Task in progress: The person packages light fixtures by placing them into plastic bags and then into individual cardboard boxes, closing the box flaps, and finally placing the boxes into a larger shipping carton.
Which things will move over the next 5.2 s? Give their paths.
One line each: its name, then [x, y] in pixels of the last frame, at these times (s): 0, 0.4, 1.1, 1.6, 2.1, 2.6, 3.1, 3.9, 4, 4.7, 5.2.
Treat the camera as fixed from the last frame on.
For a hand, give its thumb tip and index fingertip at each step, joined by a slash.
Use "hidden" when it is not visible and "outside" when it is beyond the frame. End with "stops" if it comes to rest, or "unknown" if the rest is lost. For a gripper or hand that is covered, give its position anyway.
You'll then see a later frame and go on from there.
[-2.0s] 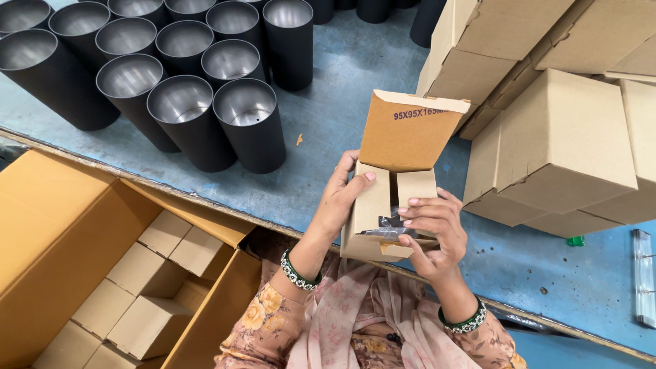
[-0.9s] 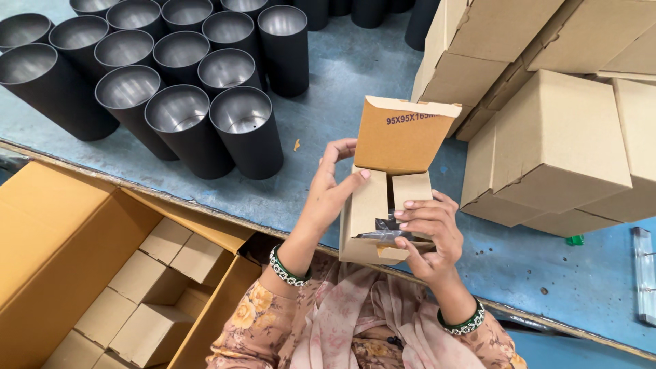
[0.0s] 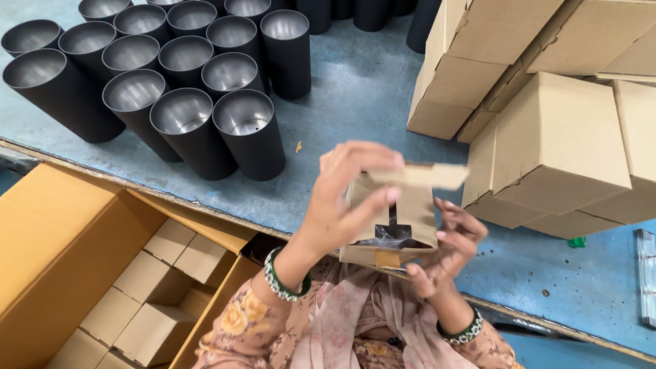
small cardboard box: [392, 217] [393, 210] [389, 208] [391, 208] [393, 209] [392, 207] [392, 207] [400, 214] [424, 199] [438, 153] [447, 157]
left hand: [394, 196]/[393, 167] [379, 240]/[384, 224] [372, 241]/[380, 232] [376, 240]/[387, 233] [391, 249]/[394, 236] [399, 257]/[391, 235] [399, 257]/[391, 236] [330, 246]/[328, 221] [308, 229]/[306, 207] [228, 255]/[227, 244] [144, 301]/[135, 296]
right hand: [409, 262]/[436, 231] [388, 283]/[416, 260] [382, 260]/[399, 254] [397, 254]/[409, 256] [396, 267]/[408, 241] [395, 261]/[402, 248] [401, 253]/[423, 246] [399, 257]/[378, 187] [411, 249]/[428, 187] [411, 195]/[418, 176] [396, 225]/[406, 207]

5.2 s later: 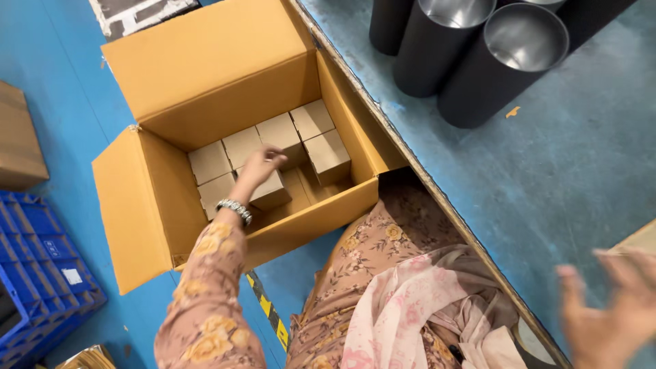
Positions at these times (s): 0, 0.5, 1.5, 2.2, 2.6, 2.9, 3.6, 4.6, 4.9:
small cardboard box: [328, 157] [334, 153] [307, 128] outside outside outside [625, 230] [631, 238] outside
left hand: [284, 159]/[279, 149] [350, 163]/[330, 124] [304, 177]/[289, 114] [622, 318]/outside [606, 313]/[636, 263] [599, 293]/[599, 253] [576, 265]/[564, 262] [592, 274]/[583, 264] outside
right hand: [568, 277]/[597, 271] [472, 276]/[496, 250] [487, 277]/[506, 259] outside [651, 313]/outside outside [607, 254]/outside outside outside

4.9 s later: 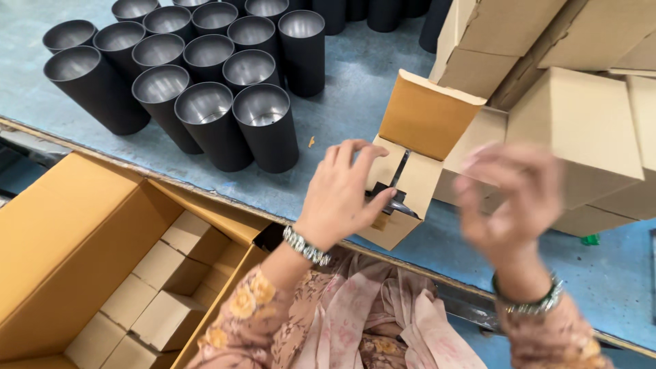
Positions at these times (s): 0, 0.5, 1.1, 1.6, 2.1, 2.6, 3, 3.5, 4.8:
small cardboard box: [400, 193] [390, 190] [377, 187] [369, 185] [375, 184] [370, 181] [368, 180] [372, 187] [372, 199]
black cylindrical light fixture: hidden [378, 174] [378, 174] [378, 174] [378, 174] [378, 174] [378, 169] [392, 167] [395, 127]
clear plastic bag: [398, 205] [398, 205] [398, 205] [398, 205] [398, 205] [398, 205] [377, 174] [396, 165] [382, 175]
left hand: [390, 192]/[379, 152] [343, 150]/[345, 129] [312, 174]/[324, 172] [306, 179]/[316, 171] [312, 184]/[320, 175] [311, 168]/[308, 147] [361, 166]/[362, 159] [395, 190]/[387, 190] [370, 154]/[361, 154]
right hand: [462, 172]/[474, 156] [414, 209]/[424, 170] [394, 177]/[395, 139] [392, 186]/[404, 133] [428, 168]/[442, 124] [430, 160]/[429, 132] [412, 157]/[405, 152] [406, 204]/[425, 171] [369, 208]/[406, 145]

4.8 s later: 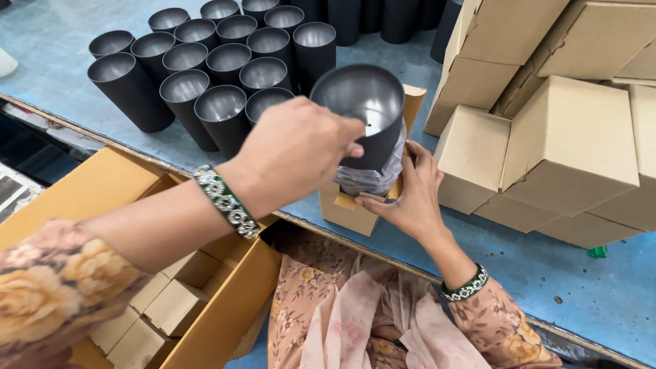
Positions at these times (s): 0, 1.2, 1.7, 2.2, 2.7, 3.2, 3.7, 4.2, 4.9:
small cardboard box: [361, 197] [383, 161] [380, 168] [374, 157] [378, 176] [369, 184] [372, 197] [382, 196] [378, 198]
black cylindrical light fixture: [361, 115] [318, 141] [301, 84] stops
clear plastic bag: [371, 174] [403, 132] [404, 140] [425, 143] [388, 186] [365, 191] [364, 209] [369, 209] hidden
left hand: [348, 145]/[341, 145] [316, 153]/[316, 149] [331, 82]/[322, 59] [402, 175]/[416, 141] [370, 187]/[370, 188] [321, 154]/[319, 125] [345, 218]/[329, 169] [361, 231]/[336, 184] [395, 256]/[386, 197]
right hand: [358, 206]/[394, 147] [379, 181]/[400, 155] [375, 186]/[396, 161] [378, 194]/[394, 153] [382, 202]/[431, 155] [409, 208]/[446, 161] [420, 209]/[415, 168] [426, 193]/[428, 161] [402, 146]/[419, 126]

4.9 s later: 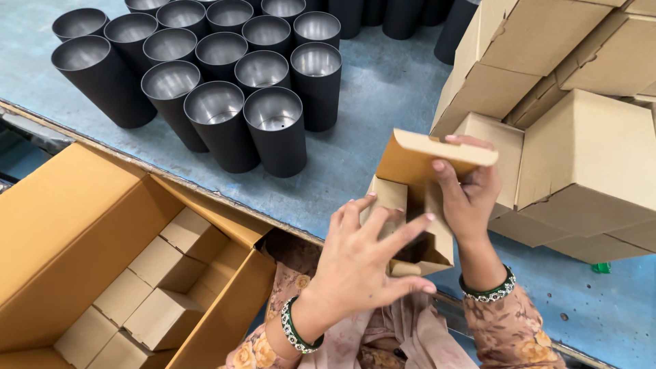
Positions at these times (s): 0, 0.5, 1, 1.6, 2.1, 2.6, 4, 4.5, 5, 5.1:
small cardboard box: [412, 220] [405, 224] [410, 228] [408, 232] [409, 231] [401, 233] hidden [478, 201] [526, 191] [529, 187]
left hand: [435, 289]/[424, 222] [395, 257]/[375, 210] [386, 259]/[391, 249] [398, 266]/[392, 251] [394, 261]/[388, 249] [389, 254]/[389, 248] [375, 255]/[378, 238] [439, 199]/[424, 173] [473, 205]/[476, 168] [464, 209]/[466, 172]
right hand: [439, 162]/[456, 139] [433, 242]/[430, 220] [424, 274]/[410, 253] [430, 277]/[413, 257] [398, 266]/[413, 263] [399, 266]/[399, 207] unknown

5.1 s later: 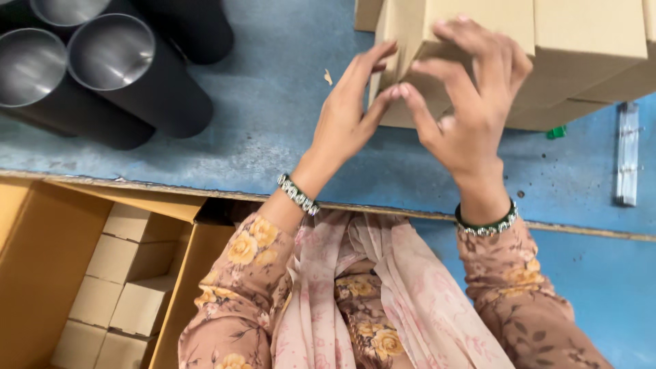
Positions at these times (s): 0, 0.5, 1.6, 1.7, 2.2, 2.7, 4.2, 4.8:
small cardboard box: [466, 46] [399, 6] stops
small cardboard box: [141, 306] [141, 306] [115, 285] [114, 288] [122, 263] outside [162, 65] [169, 83]
left hand: [394, 91]/[387, 42] [261, 185]/[265, 173] [171, 283]/[110, 264] [170, 281]/[113, 260] [140, 266]/[89, 256] [69, 224]/outside [250, 142]/[187, 102] [253, 139]/[217, 137]
right hand: [405, 86]/[423, 67] [354, 261]/[350, 245] [316, 151]/[317, 146] [310, 152]/[311, 146] [299, 149]/[297, 141] [300, 142]/[299, 135] [334, 121]/[340, 110] [273, 255]/[228, 216]

